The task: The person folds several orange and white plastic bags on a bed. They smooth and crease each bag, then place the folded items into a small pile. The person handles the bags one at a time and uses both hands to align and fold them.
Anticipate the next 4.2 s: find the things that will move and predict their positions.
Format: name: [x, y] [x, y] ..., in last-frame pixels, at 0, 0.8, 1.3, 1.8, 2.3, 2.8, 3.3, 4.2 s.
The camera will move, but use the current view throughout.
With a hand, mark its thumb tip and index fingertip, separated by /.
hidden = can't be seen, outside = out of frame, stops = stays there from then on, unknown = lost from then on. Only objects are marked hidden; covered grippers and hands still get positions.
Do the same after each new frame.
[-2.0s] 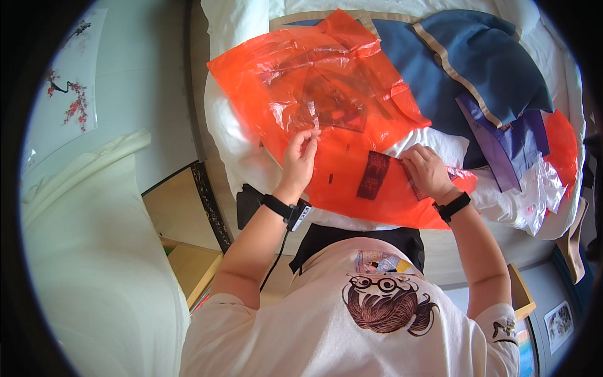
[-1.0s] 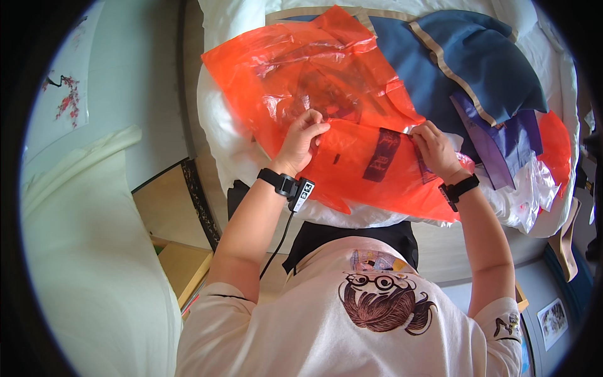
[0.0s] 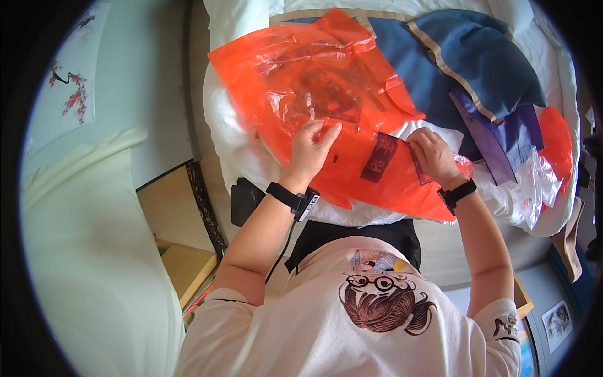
orange printed plastic bag: [384, 170] [381, 163] [378, 161] [373, 175] [369, 168] [372, 154] [369, 151] [373, 159]
left hand: [335, 125]/[329, 134] [330, 135]/[327, 137] [314, 153]/[314, 146] [290, 150]/[293, 148] [281, 143]/[286, 139] [294, 151]/[293, 146] [291, 146]/[288, 140] [298, 164]/[296, 160]
right hand: [412, 144]/[411, 141] [408, 137]/[414, 133] [444, 148]/[445, 143] [448, 192]/[455, 180] [450, 166]/[452, 160] [440, 172]/[439, 172] [448, 198]/[451, 187] [444, 175]/[452, 162]

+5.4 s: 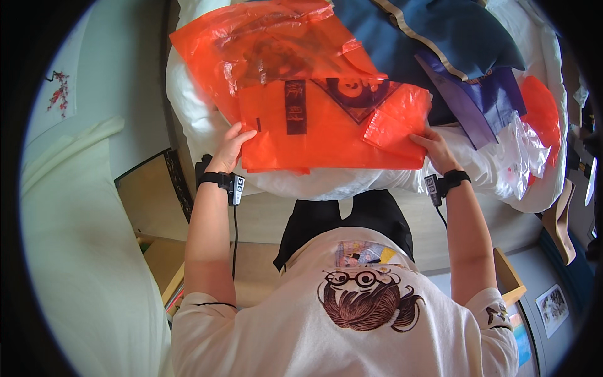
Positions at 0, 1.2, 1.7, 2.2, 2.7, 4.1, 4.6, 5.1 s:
orange printed plastic bag: [332, 124] [332, 145] [330, 151] [335, 135] [336, 128] [437, 162] [374, 160] [367, 152]
left hand: [254, 131]/[256, 120] [252, 134]/[252, 134] [255, 135]/[255, 128] [249, 117]/[246, 108] [316, 147]/[314, 114] [417, 192]/[418, 168] [367, 163]/[364, 140] [362, 177]/[359, 175]
right hand: [412, 133]/[407, 128] [420, 139]/[417, 141] [413, 145]/[411, 137] [421, 128]/[421, 127] [420, 128]/[420, 128] [464, 170]/[444, 150] [384, 190]/[379, 183] [378, 183]/[373, 185]

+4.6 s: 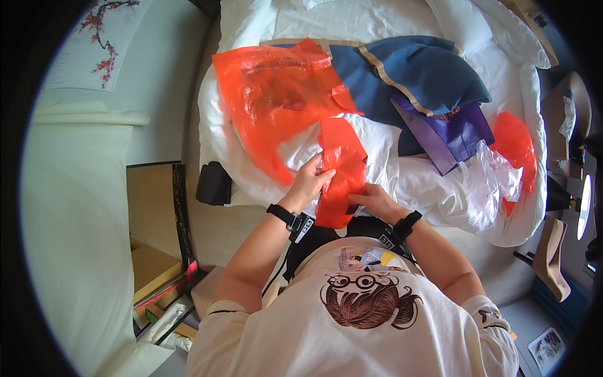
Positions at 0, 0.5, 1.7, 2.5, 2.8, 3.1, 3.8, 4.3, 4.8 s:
orange printed plastic bag: [342, 172] [344, 176] [346, 165] [360, 152] [363, 159] [359, 157] [341, 153] [341, 157] [341, 162]
left hand: [335, 171]/[336, 155] [336, 197]/[335, 197] [336, 180]/[324, 165] [367, 162]/[362, 147] [362, 164]/[355, 171] [352, 155]/[338, 154] [334, 144]/[333, 142] [334, 168]/[333, 164] [330, 162]/[335, 162]
right hand: [349, 197]/[348, 195] [350, 203]/[347, 206] [345, 127]/[344, 102] [371, 139]/[368, 137] [366, 127]/[367, 122] [361, 123]/[363, 113] [351, 146]/[351, 146] [353, 162]/[351, 158] [359, 160]/[350, 159]

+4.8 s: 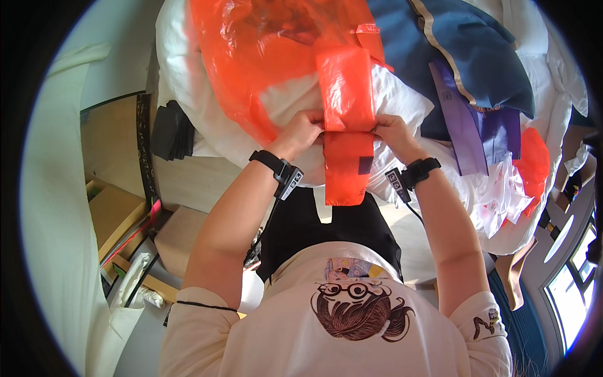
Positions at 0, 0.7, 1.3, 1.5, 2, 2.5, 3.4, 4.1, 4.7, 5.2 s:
orange printed plastic bag: [348, 124] [344, 118] [346, 140] [345, 139] [341, 120] [336, 128] [345, 123] [333, 141] [330, 142] [291, 172]
left hand: [333, 123]/[339, 122] [331, 117]/[330, 112] [319, 93]/[329, 93] [327, 100]/[322, 86] [334, 107]/[325, 92] [329, 121]/[327, 114] [333, 123]/[335, 114] [301, 127]/[298, 103] [333, 153]/[331, 145] [289, 197]/[290, 179]
right hand: [372, 128]/[359, 123] [369, 109]/[367, 106] [373, 106]/[366, 105] [374, 101]/[364, 95] [356, 104]/[355, 97] [355, 129]/[351, 122] [361, 121]/[350, 117] [353, 129]/[354, 102] [349, 150]/[354, 128] [322, 161]/[322, 135]

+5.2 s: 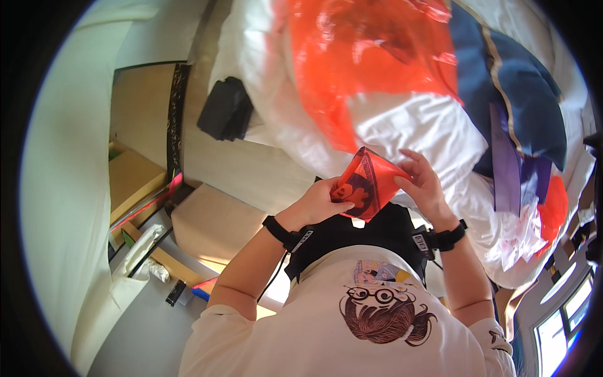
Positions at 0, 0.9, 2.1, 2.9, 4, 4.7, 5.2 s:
orange printed plastic bag: [367, 184] [217, 110] [219, 103] stops
orange printed plastic bag: [367, 47] [367, 47] [379, 109] [406, 127] [414, 116] [423, 126] [418, 130]
left hand: [351, 204]/[352, 186] [219, 130]/[206, 135] [306, 100]/[302, 88] [309, 106]/[297, 98] [290, 73]/[295, 57] [331, 110]/[337, 100] [328, 112]/[338, 103]
right hand: [394, 178]/[396, 153] [244, 97]/[249, 84] [407, 229]/[401, 223] [433, 206]/[432, 204] [490, 191]/[486, 190] [474, 212]/[471, 206] [454, 192]/[450, 184]

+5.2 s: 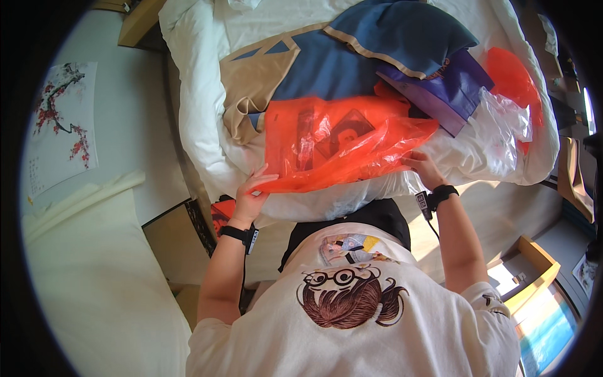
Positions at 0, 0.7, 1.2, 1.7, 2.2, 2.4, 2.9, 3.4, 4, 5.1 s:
orange printed plastic bag: [341, 144] [340, 150] [331, 154] [332, 162] [342, 159] [343, 160] [341, 168] [350, 166] [350, 165] [366, 161]
left hand: [271, 184]/[272, 175] [278, 185]/[278, 188] [260, 169]/[262, 176] [264, 168]/[258, 170] [331, 145]/[329, 135] [325, 144]/[323, 142] [314, 159]/[313, 152] [334, 157]/[337, 150] [378, 156]/[388, 144] [401, 172]/[399, 167]
right hand: [404, 158]/[400, 155] [406, 160]/[404, 156] [398, 161]/[397, 162] [400, 165]/[407, 163] [409, 142]/[404, 131] [424, 146]/[419, 138] [435, 160]/[438, 146] [428, 159]/[429, 143] [433, 157]/[424, 150] [434, 164]/[430, 158]

